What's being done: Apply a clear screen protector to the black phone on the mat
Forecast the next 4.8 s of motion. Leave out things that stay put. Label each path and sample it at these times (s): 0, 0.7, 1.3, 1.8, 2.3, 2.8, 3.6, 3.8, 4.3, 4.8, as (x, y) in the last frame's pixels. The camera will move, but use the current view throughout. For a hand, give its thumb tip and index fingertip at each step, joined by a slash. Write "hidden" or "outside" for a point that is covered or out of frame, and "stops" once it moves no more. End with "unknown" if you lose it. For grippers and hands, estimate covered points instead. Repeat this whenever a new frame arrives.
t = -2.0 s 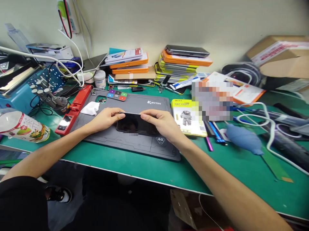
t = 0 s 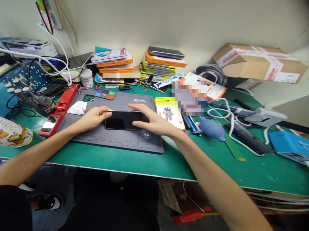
left hand: (114, 113)/(114, 115) (113, 114)/(115, 115) (113, 115)/(114, 112) (107, 112)/(112, 111) (110, 127)/(119, 120) (105, 115)/(108, 119) (109, 120)/(113, 118) (110, 125)/(113, 119) (108, 126)/(116, 120) (106, 126)/(114, 118)
right hand: (132, 122)/(126, 105) (129, 128)/(123, 106) (134, 128)/(126, 110) (131, 131)/(126, 114) (131, 132)/(125, 114) (163, 101)/(149, 83) (137, 116)/(131, 109) (134, 132)/(126, 115) stops

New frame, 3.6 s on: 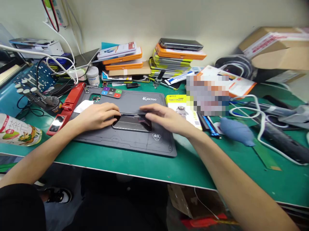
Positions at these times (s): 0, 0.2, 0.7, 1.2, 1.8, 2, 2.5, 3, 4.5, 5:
left hand: (116, 120)/(120, 117) (117, 125)/(120, 118) (114, 126)/(123, 119) (113, 126)/(121, 117) (111, 124)/(120, 117) (110, 124)/(121, 120) (113, 125)/(119, 118) stops
right hand: (146, 115)/(139, 108) (143, 133)/(134, 114) (143, 133)/(135, 113) (143, 133)/(135, 114) (142, 132)/(133, 114) stops

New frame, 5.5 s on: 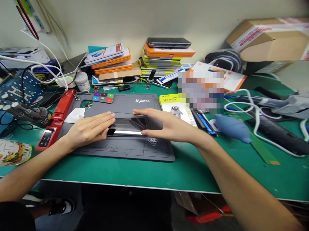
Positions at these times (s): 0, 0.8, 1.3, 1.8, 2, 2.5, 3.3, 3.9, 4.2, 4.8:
left hand: (105, 129)/(118, 121) (116, 138)/(114, 119) (116, 139)/(114, 119) (111, 138)/(112, 119) (111, 137)/(111, 120) stops
right hand: (141, 133)/(131, 112) (139, 134)/(131, 116) (139, 135)/(130, 117) (139, 136)/(130, 118) (138, 136)/(130, 118) (139, 136)/(129, 118) (143, 135)/(135, 116) stops

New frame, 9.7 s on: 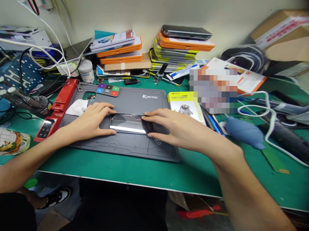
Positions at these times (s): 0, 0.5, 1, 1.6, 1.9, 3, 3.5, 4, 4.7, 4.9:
left hand: (117, 133)/(115, 114) (118, 133)/(119, 112) (120, 135)/(122, 113) (120, 134)/(118, 107) (120, 134)/(116, 113) (120, 135)/(118, 112) (122, 138)/(119, 117) stops
right hand: (149, 132)/(141, 119) (143, 126)/(137, 115) (130, 135)/(125, 124) (159, 114)/(148, 118) (145, 124)/(137, 122) (131, 115)/(135, 119) (144, 117)/(135, 115) (129, 134)/(123, 120) (136, 130)/(127, 123) (139, 129)/(127, 127)

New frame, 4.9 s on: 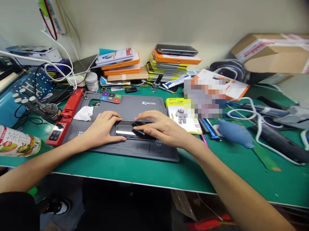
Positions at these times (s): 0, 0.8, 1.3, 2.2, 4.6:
left hand: (126, 140)/(123, 121) (125, 136)/(121, 120) (125, 136)/(121, 120) (113, 112)/(114, 119) (120, 140)/(123, 134)
right hand: (142, 131)/(131, 129) (157, 141)/(144, 137) (165, 144)/(154, 137) (141, 126)/(134, 111) (144, 140)/(137, 134)

